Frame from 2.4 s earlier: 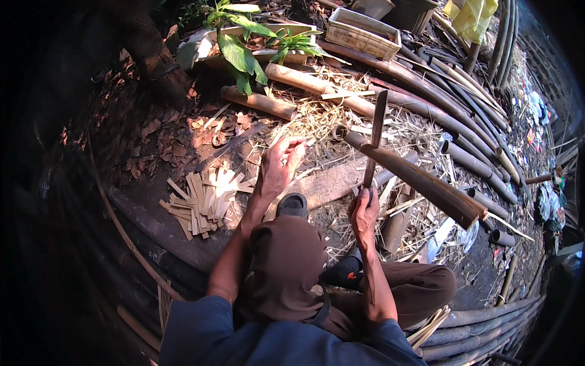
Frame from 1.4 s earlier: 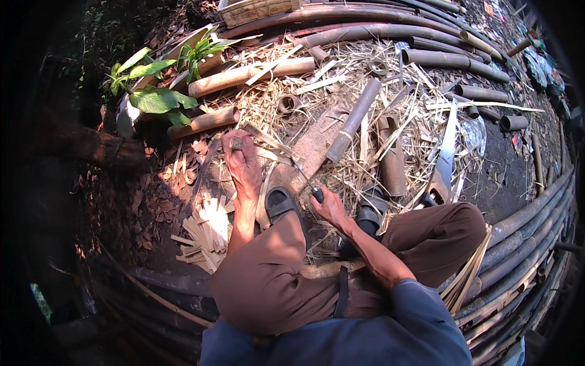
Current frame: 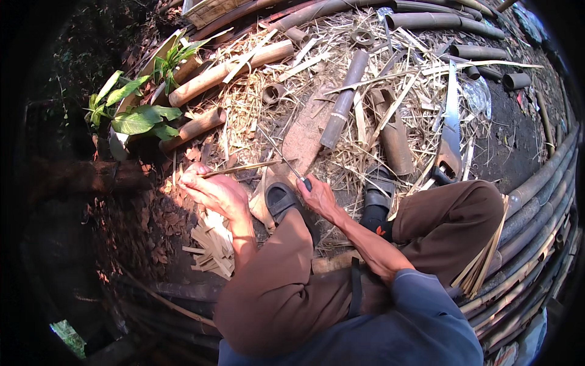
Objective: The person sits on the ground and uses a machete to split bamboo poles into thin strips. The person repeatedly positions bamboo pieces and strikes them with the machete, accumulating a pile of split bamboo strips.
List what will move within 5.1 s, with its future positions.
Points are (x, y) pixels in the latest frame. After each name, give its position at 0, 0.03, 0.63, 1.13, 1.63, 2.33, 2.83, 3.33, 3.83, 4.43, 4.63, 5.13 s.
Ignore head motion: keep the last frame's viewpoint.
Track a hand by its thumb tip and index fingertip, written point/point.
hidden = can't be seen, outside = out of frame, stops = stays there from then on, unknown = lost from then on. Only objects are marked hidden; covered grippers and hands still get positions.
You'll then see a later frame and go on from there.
machete with black handle: (284, 160) (285, 156) (304, 162) (229, 169) (272, 170) (287, 167) (280, 168) (298, 164) (281, 163) (279, 166) (297, 162) (227, 175)
flat bamboo strip: (242, 168) (245, 163) (244, 165) (238, 176) (244, 177) (246, 174) (247, 177) (249, 174) (259, 175) (246, 170) (232, 155) (239, 147)
left hand: (181, 180)/(199, 176) (181, 178)/(199, 173) (176, 172)/(187, 168) (170, 187)/(189, 174) (173, 192)/(196, 185) (183, 186)/(202, 182) (190, 186)/(205, 186) (189, 185)/(209, 182) (191, 192)/(213, 198) (181, 172)/(200, 178) (248, 149)/(250, 145) (244, 188)/(247, 186)
right hand: (291, 189)/(299, 191) (293, 187)/(300, 189) (310, 186)/(317, 188) (272, 201)/(281, 202) (292, 196)/(299, 195) (301, 194)/(309, 195) (295, 194)/(302, 195) (312, 187)/(318, 189) (294, 189)/(303, 190) (303, 189)/(312, 190) (311, 184)/(320, 187) (275, 175)/(279, 162)

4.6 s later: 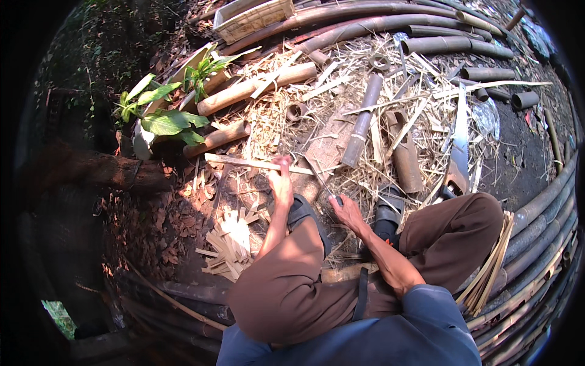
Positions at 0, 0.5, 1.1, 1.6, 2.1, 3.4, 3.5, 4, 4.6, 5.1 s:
machete with black handle: (318, 178) (254, 181) (255, 187) (252, 213) (265, 170) (316, 145) (312, 141) (293, 147) (288, 153) (286, 153)
flat bamboo strip: (260, 164) (269, 156) (260, 161) (258, 170) (251, 185) (270, 167) (278, 169) (293, 173) (305, 176) (306, 177)
left hand: (275, 160)/(276, 157) (269, 194)/(272, 193) (260, 221)/(267, 215) (268, 219)/(270, 209) (254, 218)/(264, 220) (244, 157)/(269, 138) (255, 158)/(278, 148) (285, 169)/(299, 173) (295, 171)/(312, 179) (296, 172)/(310, 180)
right hand: (330, 199)/(338, 203) (298, 186)/(303, 174) (309, 176)/(316, 172) (300, 202)/(307, 195) (311, 184)/(320, 181) (332, 202)/(336, 164) (329, 200)/(332, 165) (320, 186)/(309, 183) (318, 189)/(308, 195) (313, 197)/(303, 179)

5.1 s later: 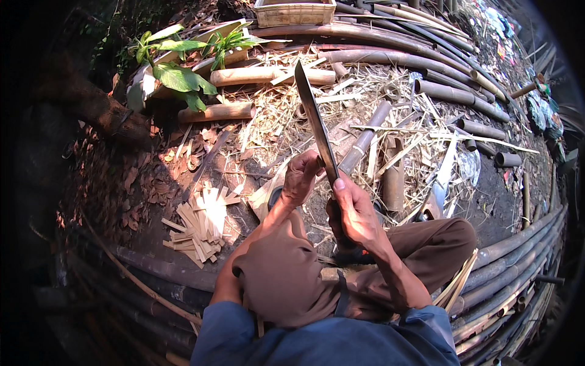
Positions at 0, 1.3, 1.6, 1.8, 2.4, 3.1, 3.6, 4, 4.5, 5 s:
machete with black handle: (320, 135) (308, 181) (311, 185) (288, 169) (295, 184) (311, 187) (331, 164) (343, 134) (333, 133) (322, 132)
flat bamboo strip: (321, 165) (264, 171) (259, 169) (263, 169) (265, 173) (261, 170) (281, 133) (305, 149) (325, 160) (321, 161)
left hand: (315, 157)/(322, 170) (209, 163)/(219, 171) (202, 160)/(212, 169) (199, 161)/(209, 169) (209, 168)/(217, 178) (213, 157)/(223, 164) (270, 127)/(283, 123) (296, 139)/(314, 143) (318, 154)/(328, 166) (316, 152)/(325, 166)
right hand: (337, 181)/(324, 164) (312, 205)/(311, 218) (314, 203)/(313, 216) (306, 200)/(305, 207) (308, 210)/(308, 215) (318, 208)/(317, 216) (332, 192)/(335, 179) (359, 172)/(345, 161) unknown

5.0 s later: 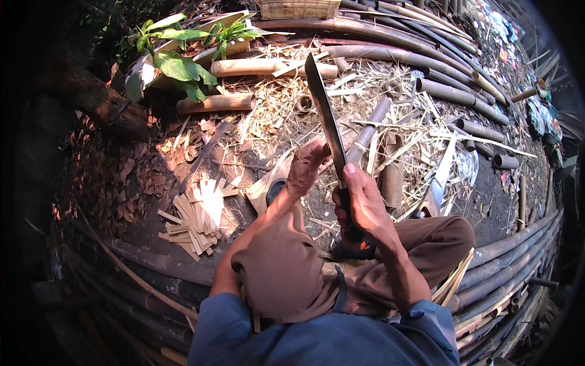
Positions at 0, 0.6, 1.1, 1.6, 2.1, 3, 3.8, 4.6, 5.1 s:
machete with black handle: (328, 126) (327, 109) (332, 107) (320, 118) (306, 127) (330, 133) (330, 139) (316, 117) (308, 151)
flat bamboo strip: (324, 156) (331, 147) (328, 147) (318, 148) (315, 153) (335, 117) (348, 107) (327, 114) (330, 115)
left hand: (320, 147)/(328, 160) (316, 142)/(326, 155) (311, 144)/(320, 123) (247, 150)/(256, 146) (259, 150)/(266, 150) (354, 98)/(339, 105) (353, 87)/(344, 98) (321, 82)/(321, 98) (319, 81)/(321, 98)
right hand: (349, 163)/(334, 177) (338, 168)/(333, 144) (351, 168)/(347, 145) (335, 164)/(331, 151) (331, 166)/(328, 151) (334, 158)/(333, 155) (334, 159)/(333, 159) (326, 158)/(323, 161) (313, 178)/(313, 184)

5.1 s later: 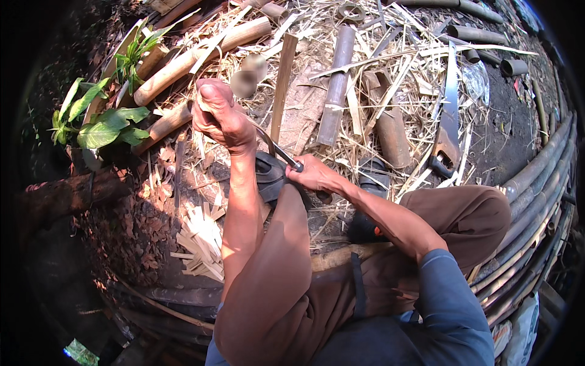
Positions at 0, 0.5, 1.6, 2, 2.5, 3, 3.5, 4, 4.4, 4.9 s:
machete with black handle: (269, 142) (243, 121) (243, 107) (262, 155) (262, 156) (277, 161) (276, 166) (276, 169) (299, 194) (277, 190)
flat bamboo strip: (249, 119) (224, 134) (222, 144) (222, 137) (226, 141) (257, 113) (250, 116) (238, 131) (213, 164) (188, 206)
left hand: (201, 88)/(227, 99) (176, 115)/(202, 115) (171, 118)/(195, 118) (169, 123)/(189, 115) (191, 98)/(201, 100) (262, 78)/(269, 95) (254, 84)/(258, 106) (229, 94)/(237, 112) (183, 151)/(200, 153) (141, 216)/(159, 207)
right hand: (289, 173)/(292, 177) (281, 164)/(283, 166) (282, 167)/(285, 170) (289, 178)/(293, 181) (297, 181)/(298, 180) (293, 175)/(296, 168) (294, 179)/(297, 171) (300, 174)/(301, 168) (318, 206)/(321, 199) (289, 195)/(292, 168)

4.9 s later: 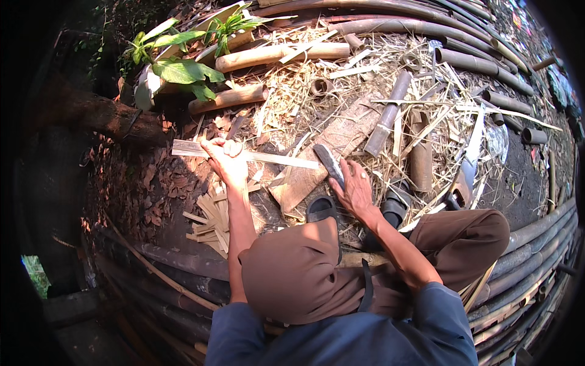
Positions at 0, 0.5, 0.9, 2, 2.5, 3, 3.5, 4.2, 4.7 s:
machete with black handle: (331, 167) (321, 177) (321, 177) (321, 177) (321, 177) hidden hidden hidden (336, 178)
flat bamboo strip: (247, 156) (259, 173) (277, 170) (269, 147) (280, 140) (271, 163) (209, 327) (238, 345) hidden
left hand: (199, 144)/(220, 144) (220, 148)/(229, 144) (229, 137)/(245, 130) (295, 167)/(297, 158) (282, 171)/(288, 171) (272, 199)/(273, 198) (205, 329)/(204, 327) (220, 333)/(217, 337) (295, 169)/(295, 162)
right hand: (330, 184)/(340, 163) (321, 205)/(321, 199) (330, 204)/(333, 202) (316, 180)/(320, 167) (298, 134)/(314, 145) (277, 160)/(287, 152) (367, 141)/(369, 146) (359, 208)/(367, 199) (338, 213)/(347, 208)

